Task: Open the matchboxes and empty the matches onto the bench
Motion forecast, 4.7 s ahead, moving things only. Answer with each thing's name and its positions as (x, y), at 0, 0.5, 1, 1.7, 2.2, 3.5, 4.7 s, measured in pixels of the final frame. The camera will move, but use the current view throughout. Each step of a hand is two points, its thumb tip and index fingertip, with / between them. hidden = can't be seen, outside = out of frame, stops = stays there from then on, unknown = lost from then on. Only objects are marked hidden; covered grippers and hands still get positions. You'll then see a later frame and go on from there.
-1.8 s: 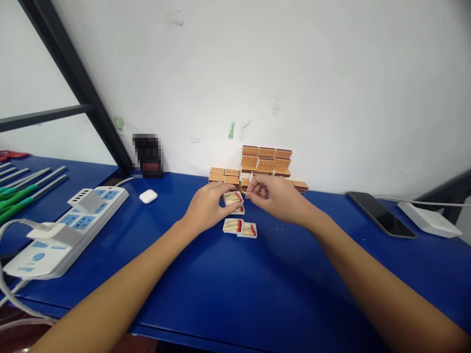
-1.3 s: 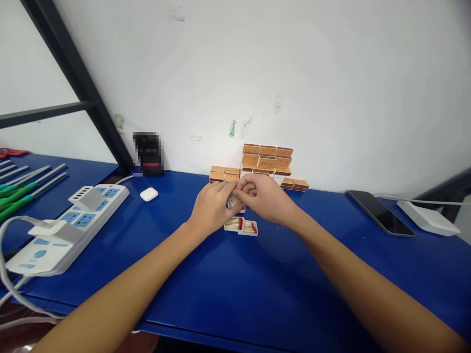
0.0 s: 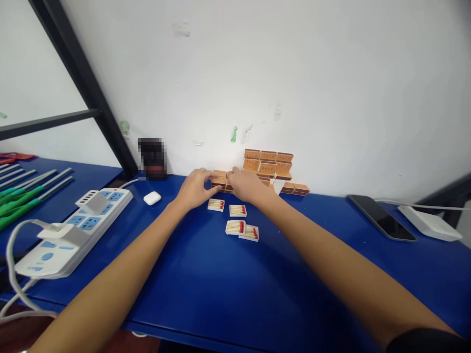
orange matchbox sleeve: hidden (252, 193) (293, 207) (260, 200) (269, 208) (290, 195) (290, 195)
orange matchbox sleeve: hidden (216, 182) (273, 217) (277, 217) (277, 217) (279, 211) (271, 206)
left hand: (221, 188)/(218, 181) (218, 190)/(214, 179) (279, 227)/(275, 210) (259, 208)/(259, 196) (267, 217)/(269, 200) (264, 221)/(262, 207) (274, 221)/(269, 199)
right hand: (234, 188)/(230, 181) (251, 202)/(250, 190) (291, 215)/(287, 205) (288, 194)/(287, 192) (274, 202)/(273, 211) (281, 219)/(282, 212) (276, 202)/(273, 211)

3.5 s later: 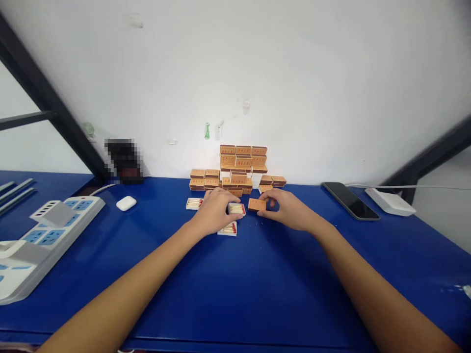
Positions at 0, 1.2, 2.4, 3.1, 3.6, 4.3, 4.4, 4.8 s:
orange matchbox sleeve: (257, 205) (245, 201) (280, 188) (280, 189) (280, 189) hidden hidden hidden
white tray of matches: hidden (232, 206) (241, 202) (256, 207) stops
orange matchbox sleeve: hidden hidden hidden (197, 181) (197, 183) (234, 196) (238, 203) (247, 209)
left hand: (243, 216)/(241, 203) (250, 215)/(245, 194) (249, 214)/(243, 194) (200, 180)/(194, 176) (203, 192)/(192, 179) (240, 208)/(236, 195) (247, 214)/(243, 203) (254, 224)/(250, 209)
right hand: (259, 212)/(260, 205) (248, 196)/(248, 205) (280, 189)/(280, 185) (261, 213)/(257, 202) (261, 210)/(259, 204) (250, 194)/(248, 195) (242, 202)/(246, 201) (258, 188)/(260, 198)

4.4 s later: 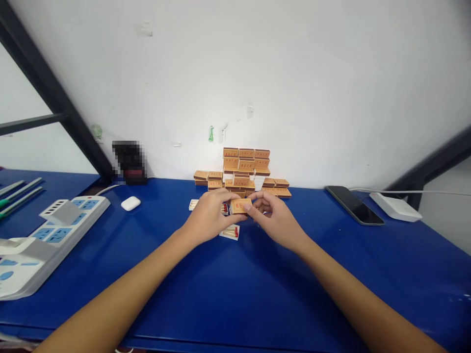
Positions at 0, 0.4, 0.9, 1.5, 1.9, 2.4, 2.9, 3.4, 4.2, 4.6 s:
orange matchbox sleeve: (241, 206) (249, 212) (239, 199) (251, 201) (276, 186) (276, 185) (276, 185) hidden hidden hidden
white tray of matches: hidden (235, 213) (225, 203) (238, 205) (238, 205) (273, 254) stops
orange matchbox sleeve: hidden (251, 222) (249, 228) (249, 228) (249, 228) (249, 227) (250, 227) (236, 197) (279, 184) (282, 187)
white tray of matches: hidden hidden hidden hidden hidden hidden hidden hidden (240, 213) (258, 232)
left hand: (249, 217)/(245, 206) (256, 227)/(253, 212) (243, 207)/(239, 192) (246, 214)/(243, 203) (242, 213)/(240, 200) (279, 269)/(275, 245) (250, 238)/(244, 223) (236, 205)/(230, 195) (249, 225)/(248, 209) (264, 246)/(263, 227)
right hand: (244, 204)/(248, 203) (261, 192)/(262, 201) (255, 194)/(246, 201) (257, 195)/(259, 207) (279, 183)/(283, 194) (269, 201)/(269, 199) (267, 207)/(268, 213) (273, 182)/(270, 188) (280, 182)/(285, 188) (288, 187)/(291, 193)

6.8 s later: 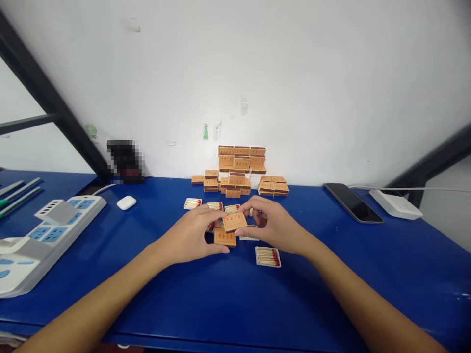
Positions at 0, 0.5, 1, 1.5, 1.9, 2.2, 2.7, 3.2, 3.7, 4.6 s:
orange matchbox sleeve: (235, 222) (224, 210) (241, 207) (291, 179) (270, 179) (268, 178) hidden hidden hidden hidden
white tray of matches: hidden hidden (211, 219) (178, 199) (173, 197) (170, 205) (165, 206) stops
orange matchbox sleeve: (224, 237) (224, 245) (224, 245) (224, 245) (224, 245) (224, 245) (225, 247) (223, 221) (223, 222) (225, 205)
white tray of matches: hidden hidden hidden hidden hidden hidden hidden hidden (208, 223) (211, 209)
left hand: (232, 250)/(231, 222) (224, 221)/(223, 207) (229, 225)/(229, 205) (190, 203)/(191, 191) (187, 201)/(185, 189) (186, 213)/(186, 197) (225, 264)/(224, 243) (219, 222)/(214, 224) (223, 229)/(219, 217) (227, 217)/(225, 198)
right hand: (236, 234)/(239, 219) (240, 207)/(244, 195) (243, 200)/(247, 213) (293, 175)/(296, 183) (267, 175)/(273, 179) (273, 176)/(277, 181) (256, 196)/(259, 202) (254, 196)/(257, 206) (240, 221)/(241, 218) (256, 193)/(254, 196)

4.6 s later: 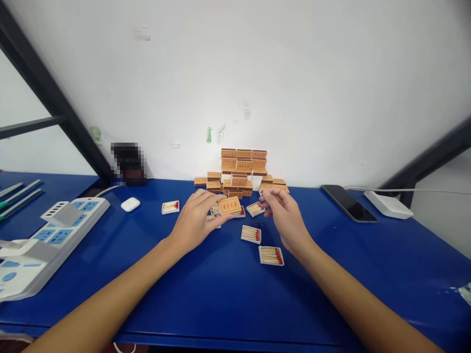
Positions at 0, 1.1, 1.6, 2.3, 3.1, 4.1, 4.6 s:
orange matchbox sleeve: (230, 205) (284, 185) (278, 179) (279, 181) (279, 181) hidden hidden
white tray of matches: (216, 209) (232, 210) (238, 241) stops
left hand: (232, 216)/(230, 199) (237, 221)/(233, 202) (243, 256)/(241, 233) (242, 254)/(240, 227) (240, 250)/(238, 223) (213, 195)/(204, 191) (217, 195)/(210, 191)
right hand: (259, 193)/(257, 196) (286, 182)/(289, 190) (282, 174)/(286, 181) (277, 196)/(285, 185) (274, 196)/(286, 181) (286, 187)/(294, 177) (289, 186)/(291, 184)

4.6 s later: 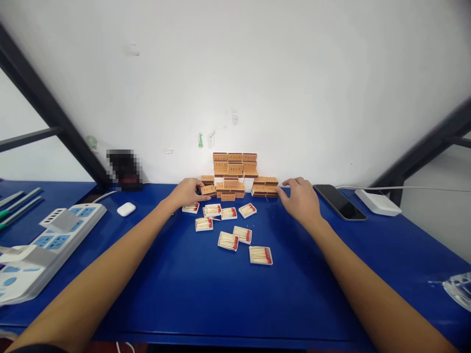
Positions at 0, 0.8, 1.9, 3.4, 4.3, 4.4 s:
orange matchbox sleeve: (208, 189) (227, 200) (270, 185) (258, 187) stops
white tray of matches: hidden hidden (223, 214) (230, 265) stops
orange matchbox: (208, 194) (197, 244) (197, 244) (195, 241) (211, 212) (212, 214)
left hand: (210, 198)/(204, 194) (230, 208)/(226, 192) (235, 225)/(233, 210) (205, 234)/(201, 226) (223, 214)/(222, 205) (228, 217)/(227, 207)
right hand: (279, 187)/(281, 185) (262, 184)/(263, 190) (279, 183)/(282, 188) (266, 193)/(269, 199) (229, 206)/(227, 213) (224, 209)/(224, 219)

